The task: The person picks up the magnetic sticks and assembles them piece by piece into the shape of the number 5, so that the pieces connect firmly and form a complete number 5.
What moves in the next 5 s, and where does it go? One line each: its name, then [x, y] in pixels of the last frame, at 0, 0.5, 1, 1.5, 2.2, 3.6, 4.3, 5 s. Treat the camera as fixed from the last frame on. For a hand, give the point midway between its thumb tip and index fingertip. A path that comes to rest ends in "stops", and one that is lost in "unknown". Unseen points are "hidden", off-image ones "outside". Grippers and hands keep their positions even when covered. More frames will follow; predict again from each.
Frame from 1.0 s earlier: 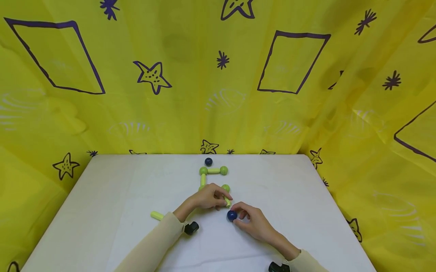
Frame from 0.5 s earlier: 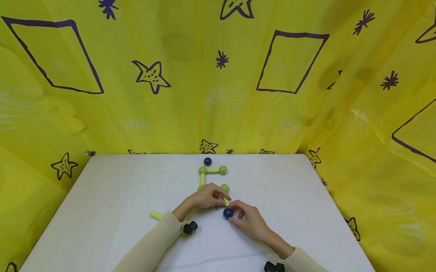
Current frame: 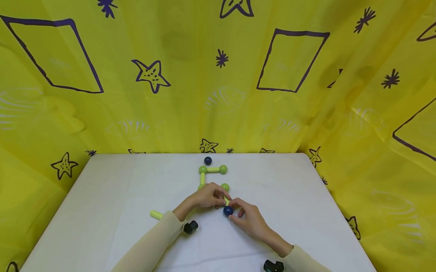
light green magnetic stick: [157, 215] [157, 215] [157, 215] [157, 215] [157, 215] [157, 215] [161, 215] [182, 212]
left hand: [231, 203] [231, 203] [225, 198] [200, 192] [171, 200] [164, 218] [168, 217] [190, 214]

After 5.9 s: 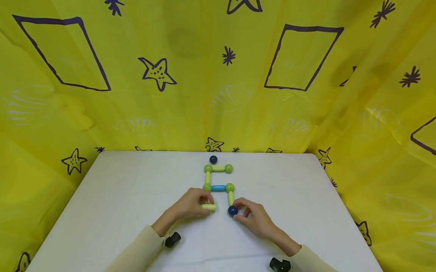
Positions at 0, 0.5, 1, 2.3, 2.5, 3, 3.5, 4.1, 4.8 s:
light green magnetic stick: [208, 207] [215, 209] [220, 211] stops
left hand: [214, 210] [221, 211] [226, 213] [222, 207] [218, 198] [213, 182] [210, 166] [212, 156] [218, 157]

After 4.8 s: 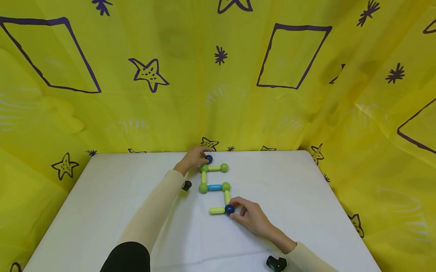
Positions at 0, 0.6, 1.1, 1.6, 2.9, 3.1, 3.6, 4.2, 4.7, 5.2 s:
dark blue magnetic ball: [208, 159] [208, 158] [206, 157] [203, 156] [195, 196] [197, 206] [197, 208] [199, 209] [202, 210] [202, 207]
left hand: [213, 157] [212, 159] [209, 158] [207, 157] [199, 198] [200, 207] [202, 211] [203, 211] [207, 212] [207, 209]

